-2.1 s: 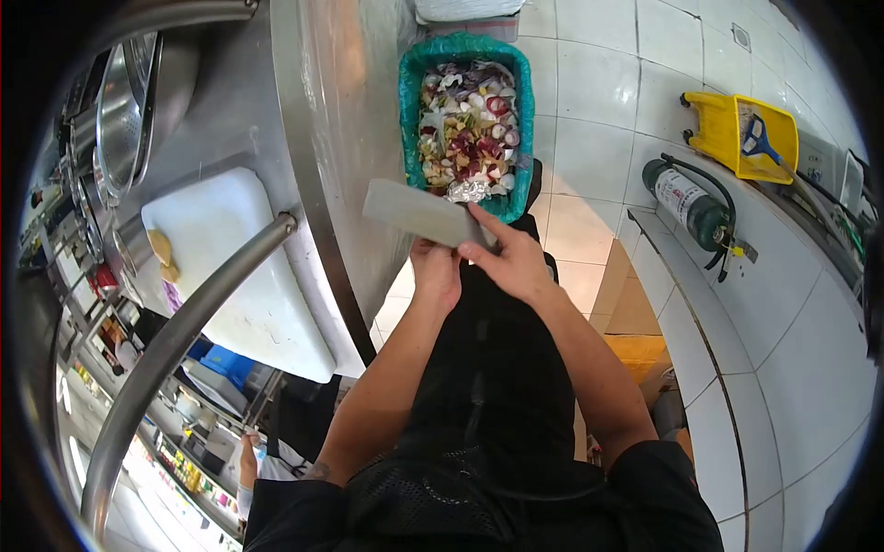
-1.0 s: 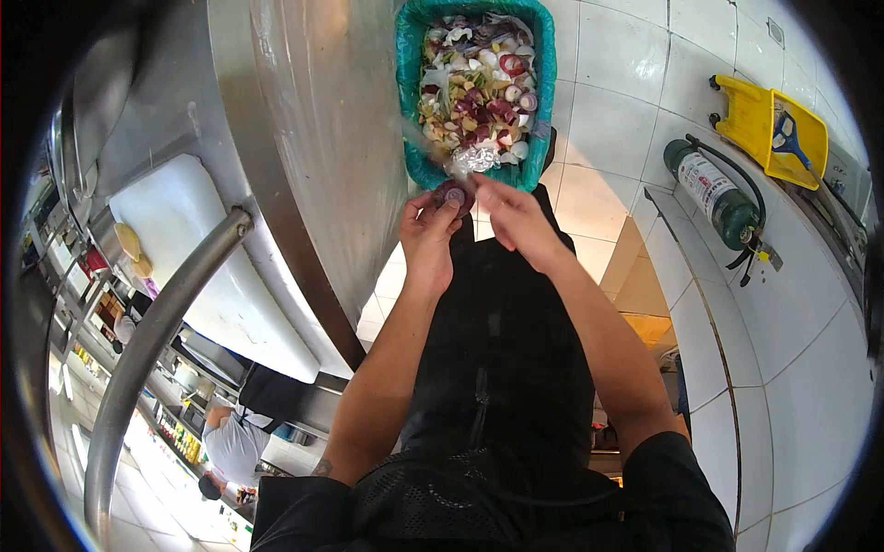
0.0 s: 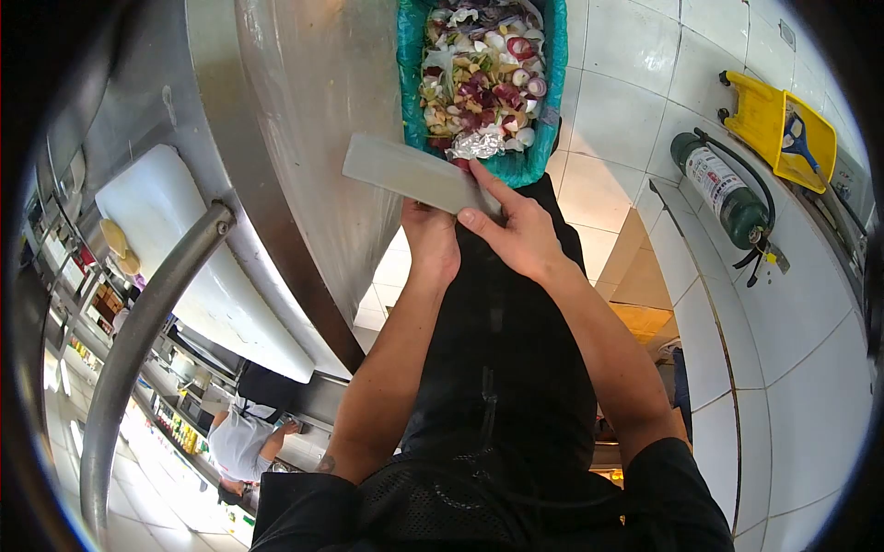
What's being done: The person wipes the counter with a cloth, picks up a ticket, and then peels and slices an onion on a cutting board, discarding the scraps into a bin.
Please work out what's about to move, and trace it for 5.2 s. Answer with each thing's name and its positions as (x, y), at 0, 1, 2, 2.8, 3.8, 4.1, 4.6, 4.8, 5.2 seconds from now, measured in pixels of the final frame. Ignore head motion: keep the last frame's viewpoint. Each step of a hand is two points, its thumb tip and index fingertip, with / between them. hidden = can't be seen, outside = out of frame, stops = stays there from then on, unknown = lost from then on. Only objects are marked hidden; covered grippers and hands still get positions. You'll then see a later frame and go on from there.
steel cleaver knife: (421, 177) (420, 177) (419, 192) (446, 131) (455, 113) (431, 167) (418, 196) (428, 156) (414, 194)
red onion: hidden hidden (455, 175) (451, 191) (457, 194) (452, 202) (450, 178) (449, 197) (450, 176)
right hand: (458, 219)/(481, 169) (464, 212)/(478, 161) (457, 229)/(486, 160) (486, 172)/(495, 151) (494, 150)/(486, 147) (482, 198)/(507, 151) (459, 230)/(478, 164) (477, 193)/(483, 162) (455, 229)/(483, 162)

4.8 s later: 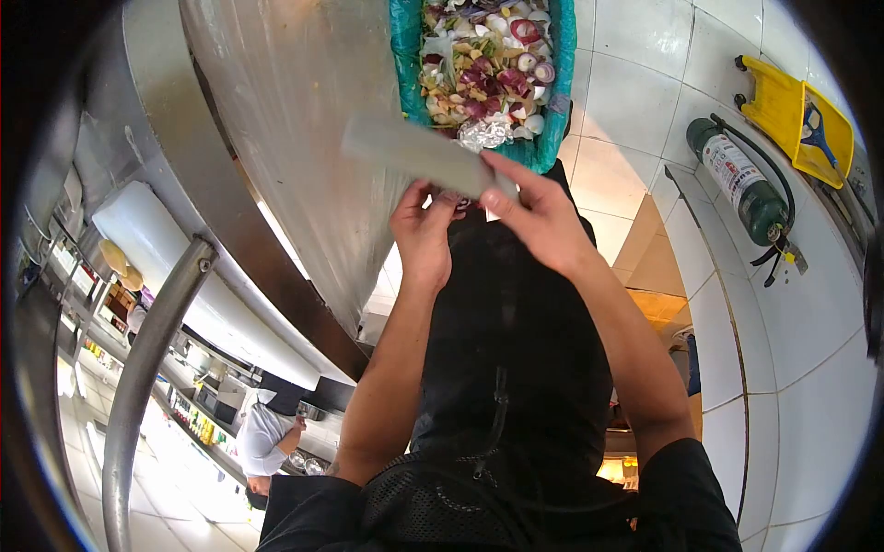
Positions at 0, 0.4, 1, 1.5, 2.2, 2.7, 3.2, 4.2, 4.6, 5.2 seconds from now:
steel cleaver knife: (425, 156) (411, 200) (464, 86) (408, 197) (463, 111) (442, 192) (458, 218) (450, 206) (462, 124) (441, 192)
red onion: (452, 197) (451, 175) (451, 196) (453, 173) (459, 196) hidden hidden hidden (487, 180) hidden
left hand: (447, 190)/(438, 169) (450, 187)/(435, 167) (446, 194)/(435, 171) (435, 194)/(422, 176) (445, 193)/(446, 176) (474, 204)/(463, 185) (483, 207)/(477, 189) (478, 194)/(464, 177) (481, 177)/(473, 165) (470, 186)/(460, 170)
right hand: (479, 197)/(487, 159) (457, 237)/(486, 160) (507, 140)/(492, 141) (451, 238)/(487, 160) (506, 150)/(499, 144) (487, 236)/(514, 178) (494, 254)/(513, 195) (487, 239)/(511, 163) (505, 152)/(499, 149) (482, 225)/(505, 149)

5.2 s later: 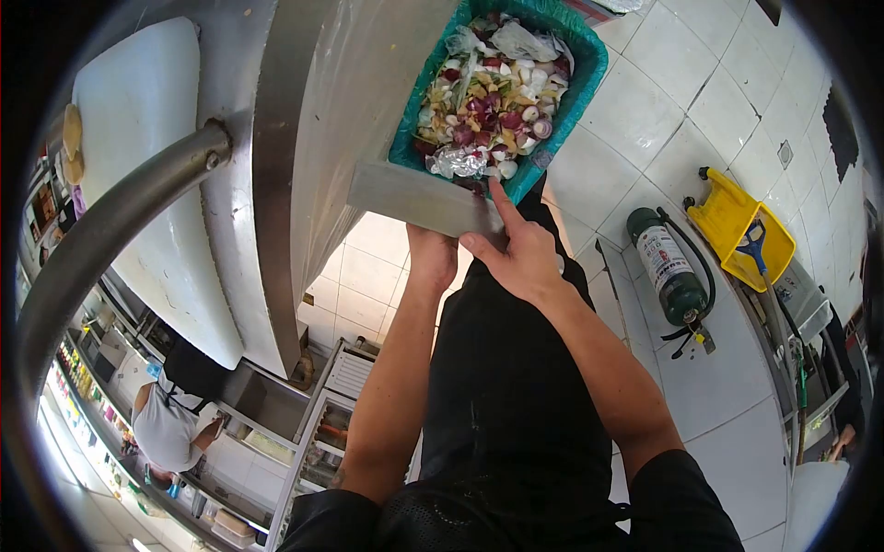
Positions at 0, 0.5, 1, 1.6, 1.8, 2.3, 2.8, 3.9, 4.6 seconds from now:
steel cleaver knife: (428, 200) (432, 194) (454, 170) (431, 198) (430, 198) (486, 130) (438, 184) (493, 126) (427, 210)
red onion: hidden hidden (462, 212) (472, 186) (471, 184) (468, 198) hidden (456, 198) (460, 188)
right hand: (459, 243)/(499, 183) (465, 236)/(491, 183) (495, 210)/(512, 189) (471, 240)/(503, 176) (469, 242)/(502, 173) (520, 177)/(507, 170) (475, 235)/(511, 185) (519, 156)/(509, 195) (474, 244)/(503, 178)

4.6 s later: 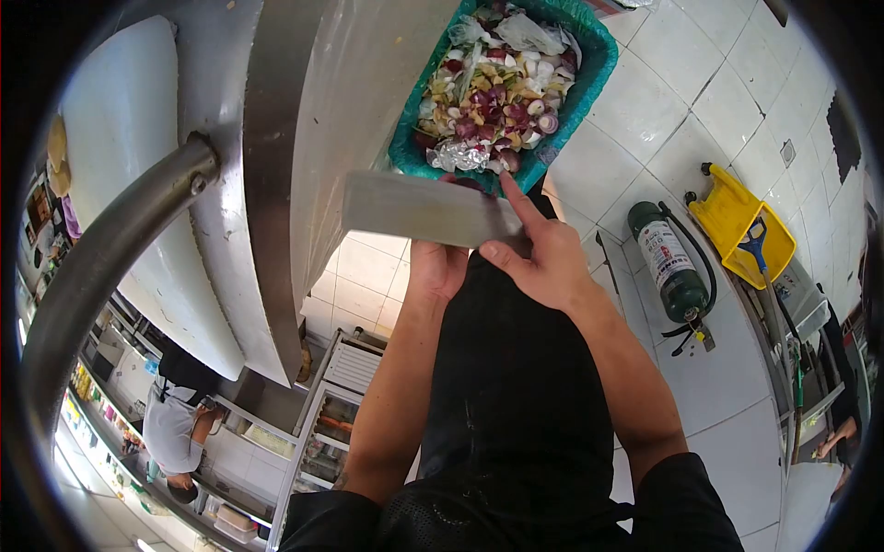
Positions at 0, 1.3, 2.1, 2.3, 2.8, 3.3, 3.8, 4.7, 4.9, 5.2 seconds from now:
steel cleaver knife: (432, 213) (453, 184) (499, 145) (463, 164) (428, 233) (494, 138) (427, 228) (437, 204) (429, 228) (432, 227)
red onion: (466, 188) hidden (475, 217) (472, 214) (470, 216) (467, 219) hidden hidden hidden hidden
left hand: (443, 202)/(447, 178) (460, 214)/(460, 190) (465, 222)/(464, 195) (464, 219)/(460, 192) (453, 220)/(456, 201) (463, 219)/(463, 196) (450, 215)/(451, 197) (465, 225)/(462, 201) (454, 222)/(451, 201) (459, 227)/(453, 201)
right hand: (483, 249)/(511, 179) (497, 233)/(526, 181) (535, 186)/(510, 186) (510, 217)/(526, 182) (474, 263)/(502, 181) (526, 172)/(502, 175) (476, 260)/(502, 177) (485, 246)/(517, 186) (474, 263)/(501, 188) (478, 261)/(492, 201)

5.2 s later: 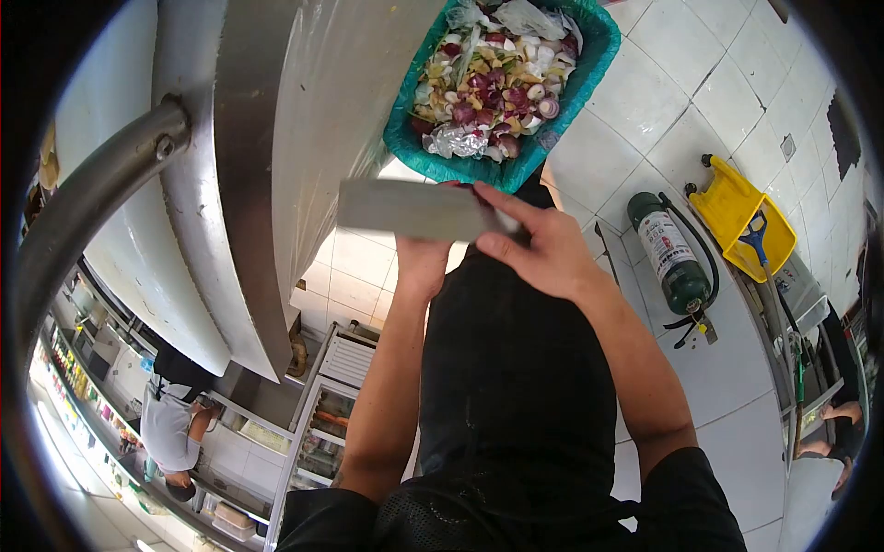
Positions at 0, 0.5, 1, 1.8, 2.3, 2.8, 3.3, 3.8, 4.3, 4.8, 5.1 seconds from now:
steel cleaver knife: (428, 211) (452, 144) (432, 177) (488, 125) (415, 224) (446, 168) (418, 225) (487, 135) (443, 169) (433, 181) (457, 154)
left hand: (457, 211)/(451, 185) (461, 207)/(455, 184) (457, 208)/(449, 182) (454, 217)/(457, 186) (436, 207)/(451, 183) (457, 218)/(454, 186) (456, 213)/(455, 182) (460, 224)/(453, 184) (464, 237)/(453, 196) (471, 235)/(451, 202) (476, 231)/(454, 193)
right hand: (478, 246)/(492, 184) (497, 196)/(507, 152) (483, 224)/(512, 161) (527, 169)/(501, 170) (466, 264)/(494, 183) (511, 204)/(512, 170) (462, 269)/(497, 185) (531, 169)/(511, 209) (499, 222)/(510, 188) (486, 231)/(501, 192) (503, 216)/(511, 185)

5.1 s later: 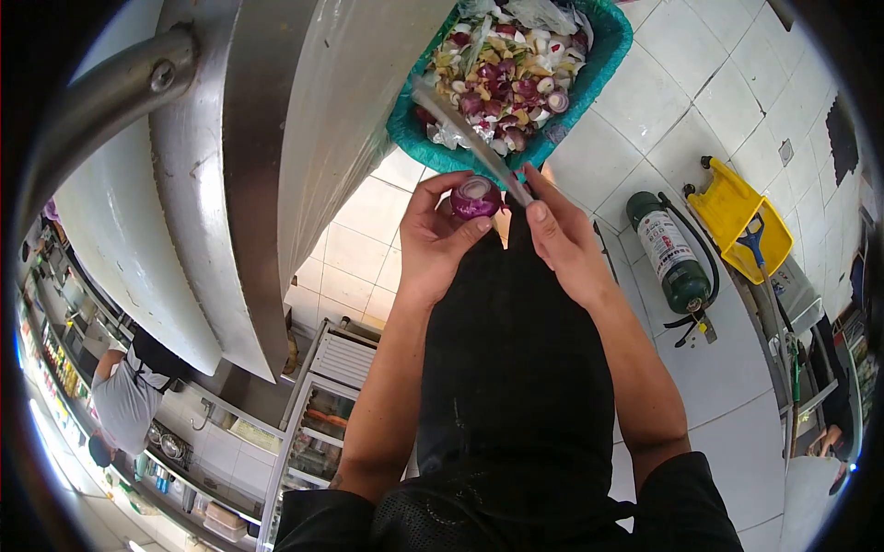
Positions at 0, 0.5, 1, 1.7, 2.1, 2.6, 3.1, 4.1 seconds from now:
steel cleaver knife: (474, 139) (425, 216) (510, 120) (463, 174) (472, 147) (491, 123) (505, 105) (534, 125)
red onion: (475, 200) (478, 183) (475, 201) stops
left hand: (491, 221)/(468, 180) (483, 208)/(459, 170) (499, 226)/(461, 178) (496, 225)/(465, 183) (486, 231)/(457, 179) (450, 213)/(464, 176) (501, 219)/(465, 165) (505, 232)/(463, 157)
right hand: (525, 204)/(526, 175) (471, 265)/(518, 173) (552, 171)/(518, 170) (526, 216)/(506, 187) (534, 198)/(545, 162) (539, 193)/(557, 149) (555, 167)/(532, 154) (577, 158)/(529, 202)

